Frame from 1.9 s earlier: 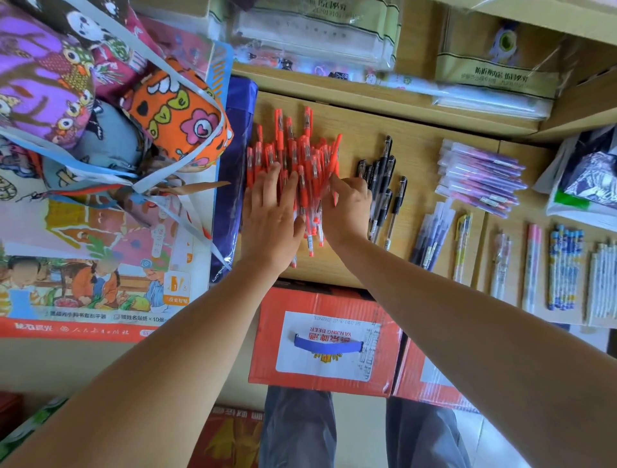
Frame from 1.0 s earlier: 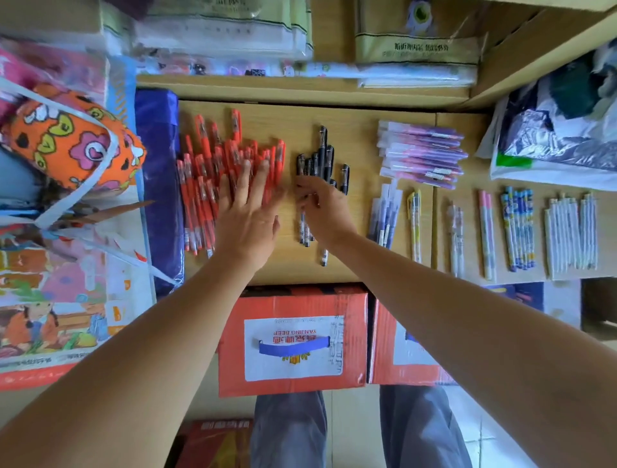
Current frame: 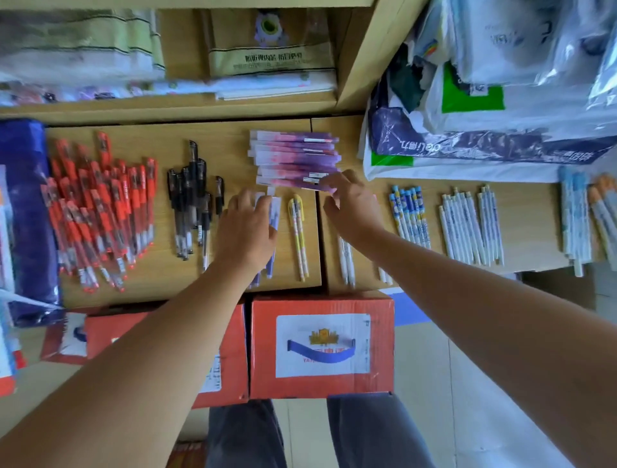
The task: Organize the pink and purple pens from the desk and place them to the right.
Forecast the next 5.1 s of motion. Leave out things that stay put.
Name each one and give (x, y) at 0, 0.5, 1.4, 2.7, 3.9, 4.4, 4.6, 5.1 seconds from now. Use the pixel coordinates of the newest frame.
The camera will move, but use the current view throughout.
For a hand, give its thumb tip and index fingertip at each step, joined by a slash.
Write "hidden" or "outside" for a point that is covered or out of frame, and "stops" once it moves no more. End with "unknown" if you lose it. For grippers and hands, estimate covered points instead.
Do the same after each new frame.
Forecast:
bunch of pink and purple pens: (294, 141) (284, 140) (293, 121) (286, 147) (464, 248) (574, 387) outside outside
bunch of pink and purple pens: (294, 158) (294, 158) (294, 158) (238, 197) (417, 274) (503, 370) (575, 399) outside
left hand: (267, 225)/(265, 199) (254, 201)/(253, 186) (267, 163)/(261, 165) (232, 170)/(235, 175) (448, 220)/(450, 243) (589, 349)/(557, 362) outside outside
right hand: (333, 200)/(323, 182) (306, 158)/(301, 125) (311, 142)/(312, 132) (299, 155)/(300, 141) (459, 267)/(469, 281) (554, 393)/(570, 413) outside outside

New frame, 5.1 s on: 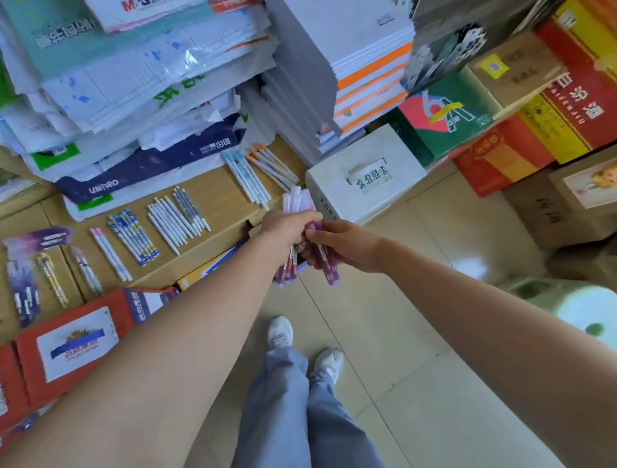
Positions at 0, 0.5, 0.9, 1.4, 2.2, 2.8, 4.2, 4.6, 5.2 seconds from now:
bunch of pink and purple pens: (321, 249) (401, 140) (470, 22) outside outside outside outside stops
bunch of pink and purple pens: (290, 241) (358, 128) (418, 53) outside outside outside outside outside outside
left hand: (323, 216)/(315, 224) (400, 104)/(384, 109) (432, 23)/(440, 18) outside outside outside outside outside outside
right hand: (306, 233)/(302, 245) (382, 125)/(379, 139) (454, 21)/(451, 41) outside outside outside outside outside outside

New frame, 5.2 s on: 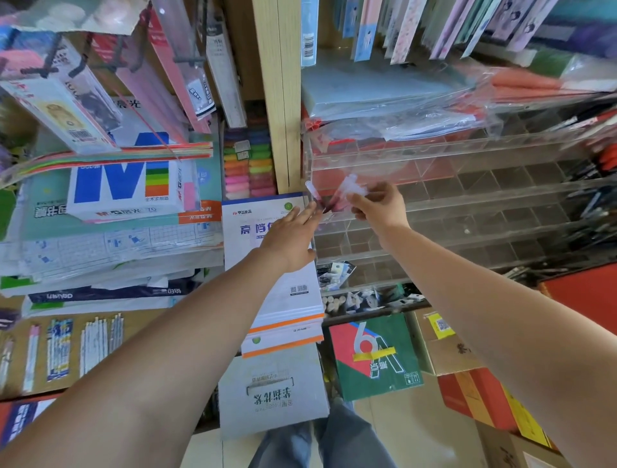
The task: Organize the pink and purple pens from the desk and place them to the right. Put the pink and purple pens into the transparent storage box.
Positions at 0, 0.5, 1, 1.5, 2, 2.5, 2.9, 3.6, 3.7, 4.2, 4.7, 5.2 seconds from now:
small bunch of pink and purple pens: hidden hidden outside outside outside outside outside outside outside (3, 294) (4, 293) outside
small bunch of pink and purple pens: hidden hidden outside outside outside outside outside outside outside (7, 322) (14, 309) outside
left hand: (312, 247)/(321, 207) (298, 249)/(304, 238) (164, 323)/(167, 323) outside outside outside outside outside outside outside outside outside
right hand: (349, 196)/(365, 190) (339, 229)/(337, 232) (179, 307)/(183, 314) (8, 395)/(14, 384) outside outside outside outside/(13, 307) outside/(13, 311) (1, 306)/(14, 306) outside/(13, 305) outside

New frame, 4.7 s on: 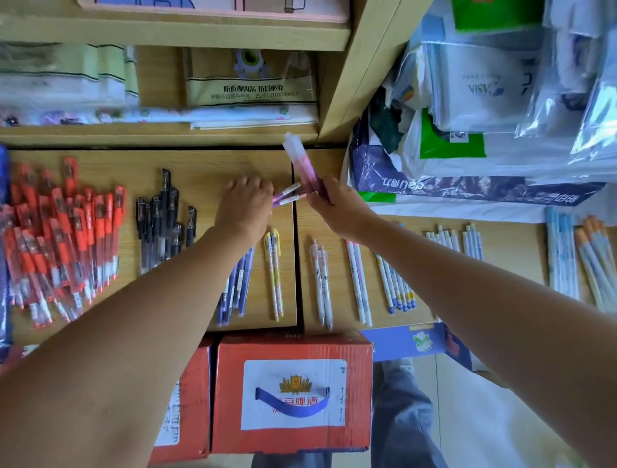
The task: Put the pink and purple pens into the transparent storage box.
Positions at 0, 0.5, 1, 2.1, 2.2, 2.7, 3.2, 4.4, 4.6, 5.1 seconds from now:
small bunch of pink and purple pens: (304, 167) (316, 146) (413, 236) outside outside outside outside outside outside outside
small bunch of pink and purple pens: (285, 196) (289, 198) (382, 283) outside outside outside outside outside outside outside
left hand: (267, 201)/(265, 188) (286, 207)/(290, 203) (383, 276)/(383, 288) outside outside outside outside outside outside outside
right hand: (308, 192)/(314, 191) (324, 183)/(330, 189) (425, 271)/(424, 280) outside outside outside outside outside outside outside

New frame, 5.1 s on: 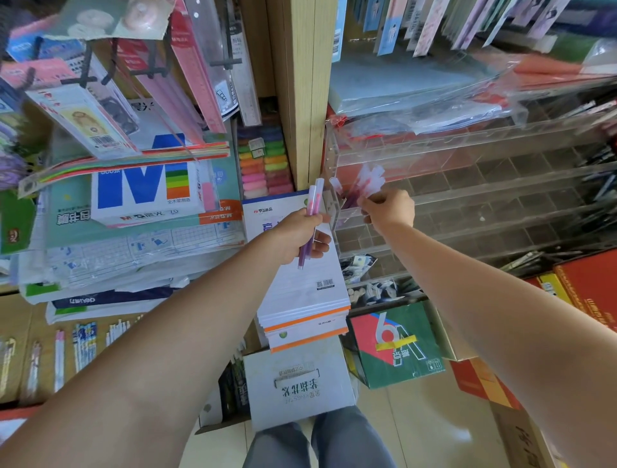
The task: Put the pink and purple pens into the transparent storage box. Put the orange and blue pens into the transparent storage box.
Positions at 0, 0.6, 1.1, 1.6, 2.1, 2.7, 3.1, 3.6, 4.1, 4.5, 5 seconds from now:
small bunch of pink and purple pens: (310, 222) (354, 227) (387, 188) (373, 186) (367, 193) stops
orange-capped white pens: hidden hidden hidden hidden hidden hidden (217, 324) (217, 324) (226, 320) (226, 320) (234, 313)
left hand: (319, 216)/(328, 221) (353, 241)/(349, 245) (350, 217)/(341, 197) (347, 216)/(339, 197) (350, 224)/(348, 209) (229, 284)/(239, 287) (145, 363)/(152, 366) (186, 353)/(183, 347) (211, 335)/(190, 325) (196, 327)/(186, 321) (192, 325)/(185, 322)
right hand: (364, 198)/(363, 208) (364, 207)/(368, 216) (394, 169)/(406, 182) (378, 186)/(385, 184) (383, 190)/(377, 189) (241, 266)/(241, 268) (183, 344)/(184, 341) (220, 339)/(235, 328) (222, 334)/(243, 318) (222, 330)/(239, 322) (232, 323)/(236, 329)

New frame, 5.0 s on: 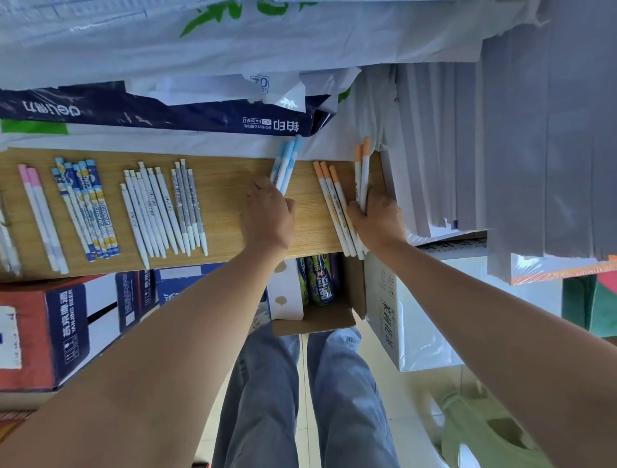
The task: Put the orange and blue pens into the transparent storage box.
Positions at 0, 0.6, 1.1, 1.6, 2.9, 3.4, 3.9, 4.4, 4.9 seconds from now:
orange-capped white pens: (362, 183) (367, 201) outside hidden hidden hidden outside outside outside
blue-capped white pens: (283, 174) (275, 210) (402, 161) hidden hidden hidden hidden hidden hidden
left hand: (280, 193)/(265, 185) (287, 207)/(286, 206) (437, 153)/(426, 170) unknown
right hand: (352, 200)/(361, 212) (352, 195)/(344, 216) outside/(591, 272) unknown

